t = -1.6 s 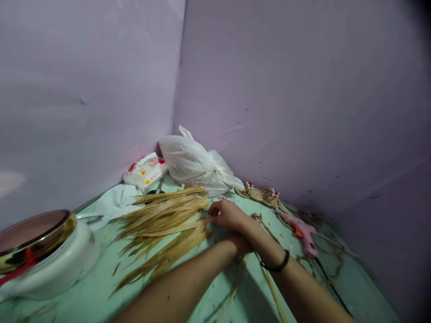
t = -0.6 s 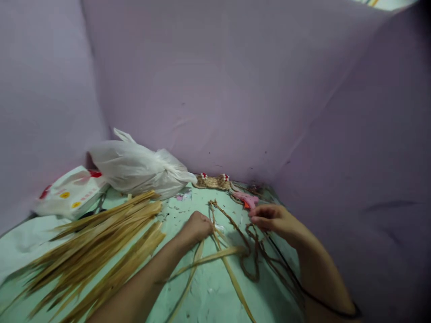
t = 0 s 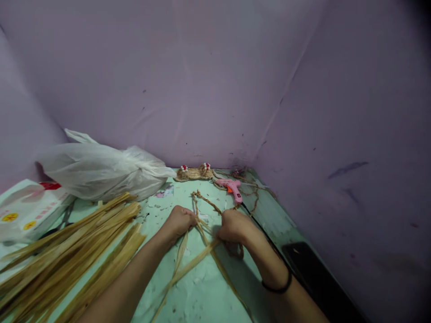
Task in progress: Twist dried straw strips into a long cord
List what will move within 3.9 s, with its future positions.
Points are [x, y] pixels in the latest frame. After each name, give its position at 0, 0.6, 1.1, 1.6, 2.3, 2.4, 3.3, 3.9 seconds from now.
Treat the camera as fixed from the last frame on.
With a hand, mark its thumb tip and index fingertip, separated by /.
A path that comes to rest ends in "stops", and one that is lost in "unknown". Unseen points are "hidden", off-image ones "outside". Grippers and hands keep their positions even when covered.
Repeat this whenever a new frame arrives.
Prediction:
dried straw strip: [192, 264] [233, 273] [237, 254] [234, 253] [230, 256] [225, 268] [208, 267] [205, 268]
right hand: [223, 235]/[224, 231] [229, 236]/[228, 238] [211, 217]/[207, 219] [205, 217]/[201, 219] [202, 217]/[202, 226] [201, 221]/[199, 224] [195, 219]/[198, 221] [197, 220]/[202, 224]

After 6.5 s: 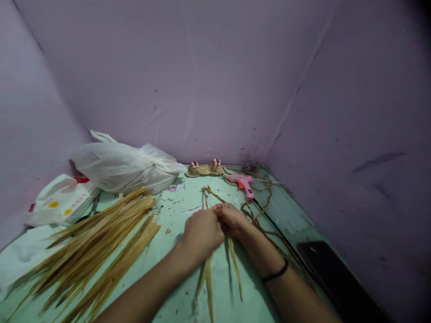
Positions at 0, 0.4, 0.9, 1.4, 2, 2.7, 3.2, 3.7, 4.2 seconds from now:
left hand: [215, 223]/[215, 225] [211, 215]/[213, 218] [207, 221]/[210, 219] [205, 223]/[210, 222] [209, 218]/[208, 222] [205, 216]/[202, 223] [208, 219]/[206, 223] [205, 220]/[202, 224] [205, 218]/[199, 221]
right hand: [211, 216]/[211, 216] [210, 214]/[210, 216] [213, 219]/[208, 217] [212, 218]/[210, 218] [211, 220]/[211, 221] [205, 224]/[204, 224] [210, 217]/[210, 215] [210, 217]/[211, 220] [210, 210]/[212, 218]

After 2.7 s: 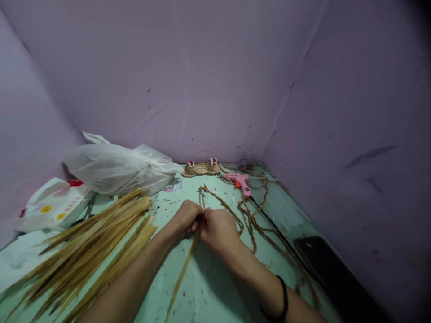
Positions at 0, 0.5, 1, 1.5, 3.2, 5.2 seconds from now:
right hand: [202, 224]/[201, 224] [207, 217]/[207, 214] [207, 216]/[207, 219] [206, 210]/[208, 217] [205, 223]/[203, 222] [207, 224]/[208, 223]

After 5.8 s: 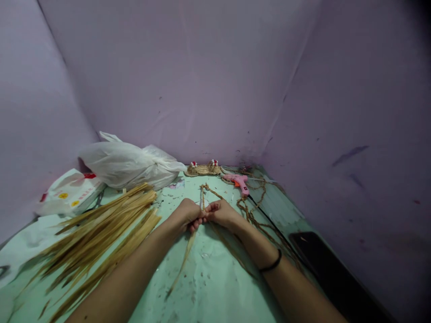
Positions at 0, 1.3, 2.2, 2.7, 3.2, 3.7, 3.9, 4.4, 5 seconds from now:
left hand: [204, 216]/[204, 221] [204, 215]/[201, 217] [219, 241]/[221, 236] [207, 219]/[211, 222] [204, 222]/[203, 224] [204, 220]/[201, 222] [202, 222]/[202, 225] [205, 227]/[201, 226] [200, 213]/[204, 213]
right hand: [204, 218]/[204, 219] [204, 216]/[205, 215] [208, 220]/[210, 219] [207, 219]/[208, 217] [212, 222]/[210, 222] [210, 214]/[209, 219] [207, 221]/[204, 224] stops

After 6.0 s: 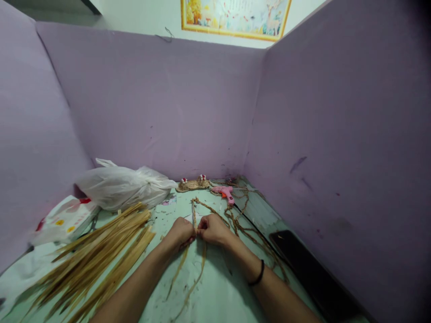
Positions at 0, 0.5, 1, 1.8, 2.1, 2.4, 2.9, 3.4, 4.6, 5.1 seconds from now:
right hand: [201, 233]/[199, 233] [200, 242]/[196, 244] [199, 232]/[197, 236] [200, 233]/[200, 236] [198, 236]/[198, 236] [200, 237]/[198, 239] [200, 244]/[200, 245] [203, 227]/[203, 229] [194, 236]/[198, 237] [204, 238]/[200, 239]

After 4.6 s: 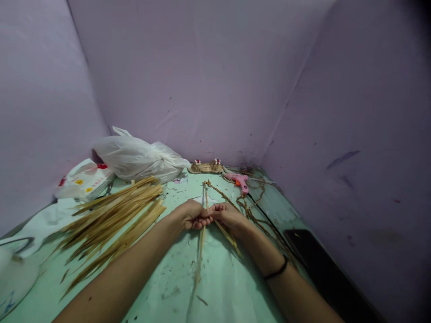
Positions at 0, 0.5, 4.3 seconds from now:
right hand: [204, 217]/[209, 218] [214, 220]/[209, 220] [226, 179]/[232, 172]

